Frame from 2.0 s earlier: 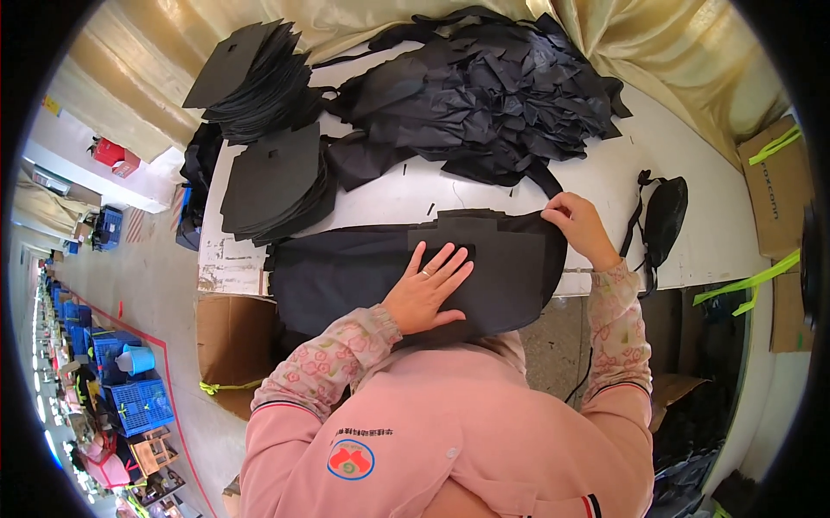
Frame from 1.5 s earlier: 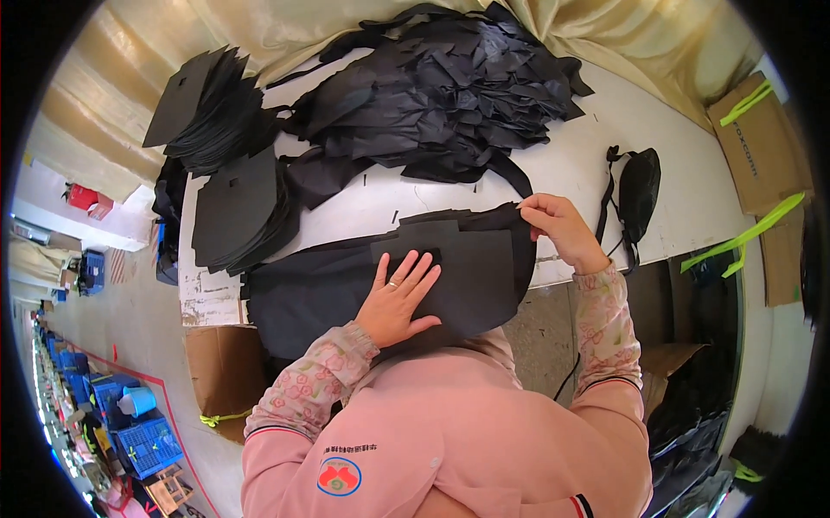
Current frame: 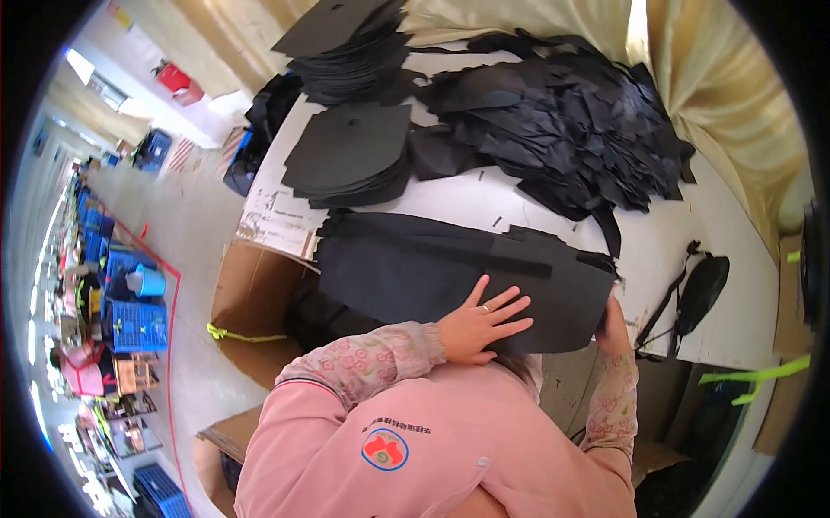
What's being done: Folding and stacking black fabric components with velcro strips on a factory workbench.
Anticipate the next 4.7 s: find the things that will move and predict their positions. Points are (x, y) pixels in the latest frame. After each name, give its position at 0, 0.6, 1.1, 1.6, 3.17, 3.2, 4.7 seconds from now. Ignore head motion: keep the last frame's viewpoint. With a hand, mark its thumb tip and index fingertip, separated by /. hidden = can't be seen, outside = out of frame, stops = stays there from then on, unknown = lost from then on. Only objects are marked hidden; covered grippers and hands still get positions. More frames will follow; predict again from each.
stack of black fabric pieces with panels: (460, 278) (466, 277) (456, 268) (470, 279) (272, 319) (271, 319) hidden
long black fabric piece with strap: (444, 153) (444, 153) (444, 153) (444, 153) hidden hidden (462, 155)
left hand: (491, 357)/(532, 323) (491, 357)/(528, 322) (500, 358)/(534, 322) (404, 269)/(416, 216) (268, 348)/(251, 341) (269, 344)/(245, 338) (434, 245)/(438, 230)
right hand: (610, 285)/(591, 279) (603, 280)/(598, 272) (589, 291)/(592, 270) (594, 292)/(604, 272) (274, 290)/(267, 247) (279, 286)/(271, 245) (518, 189)/(523, 185)

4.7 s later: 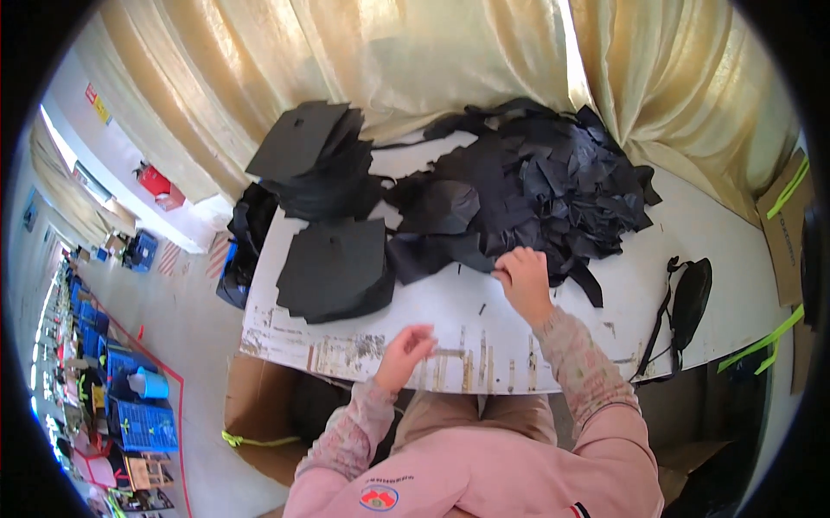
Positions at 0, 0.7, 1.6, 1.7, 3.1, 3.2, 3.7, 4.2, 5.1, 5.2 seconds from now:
long black fabric piece with strap: (441, 253) (459, 311) (507, 342) (519, 339) (482, 380) (486, 383) (530, 412) (480, 401) (472, 364) (471, 364)
left hand: (431, 344)/(431, 329) (474, 379)/(468, 347) (471, 303)/(460, 272) (473, 326)/(449, 280) (334, 348)/(338, 339) (356, 358)/(361, 341) (468, 406)/(474, 368) (345, 368)/(337, 354) (348, 331)/(338, 344) (371, 325)/(350, 339)
right hand: (497, 275)/(501, 271) (502, 351)/(510, 344) (515, 329)/(526, 311) (522, 309)/(538, 296) (581, 434)/(573, 419) (574, 437)/(567, 422) (577, 445)/(573, 427) (578, 371)/(581, 365) (521, 384)/(517, 348) (510, 370)/(506, 334)

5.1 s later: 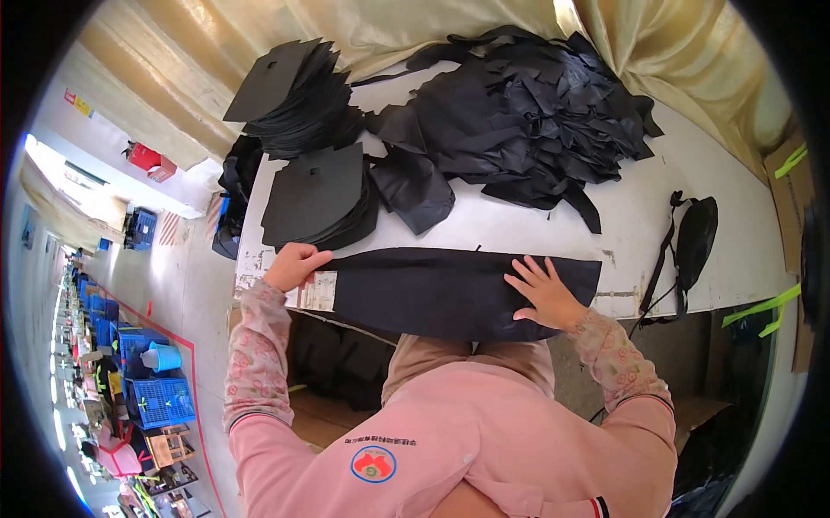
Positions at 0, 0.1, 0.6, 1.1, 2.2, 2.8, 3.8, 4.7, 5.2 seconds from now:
stiff black slotted panel: (314, 192) (314, 192) (314, 192) (306, 191) (428, 251) (425, 291) (524, 293) (516, 303) (521, 298)
left hand: (332, 262)/(322, 277) (351, 253)/(333, 269) (334, 224)/(313, 204) (325, 218)/(318, 201) (377, 305)/(405, 280) (435, 269)/(432, 257) (321, 272)/(311, 262) (508, 280)/(520, 269) (522, 263)/(531, 244)
right hand: (515, 315)/(510, 275) (501, 297)/(495, 257) (435, 264)/(432, 266) (426, 255)/(421, 257) (455, 244)/(453, 237) (454, 252)/(438, 260) (556, 261)/(556, 247) (539, 284)/(552, 269) (544, 280)/(557, 270)

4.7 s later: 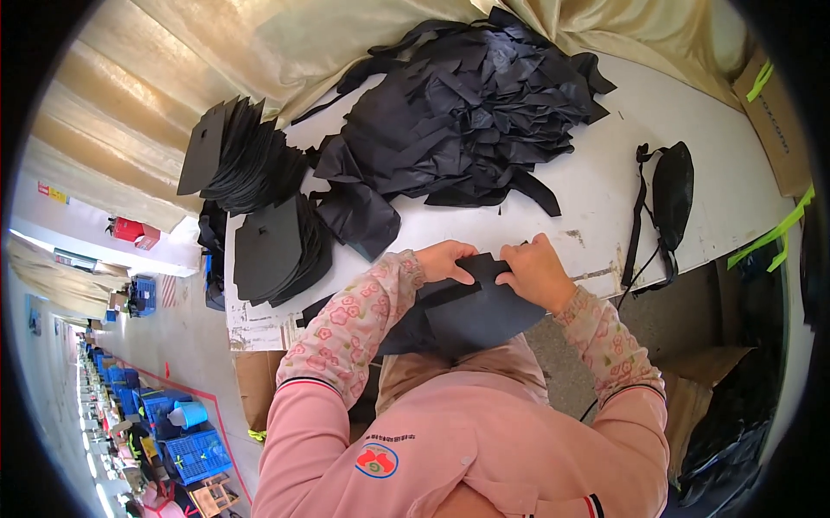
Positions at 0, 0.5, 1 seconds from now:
stiff black slotted panel: (482, 307) (485, 302) (500, 297)
left hand: (471, 285)/(483, 270) (480, 265)/(487, 243) (383, 238)/(372, 228)
right hand: (501, 284)/(511, 265) (506, 279)/(516, 266) (496, 293)/(493, 272)

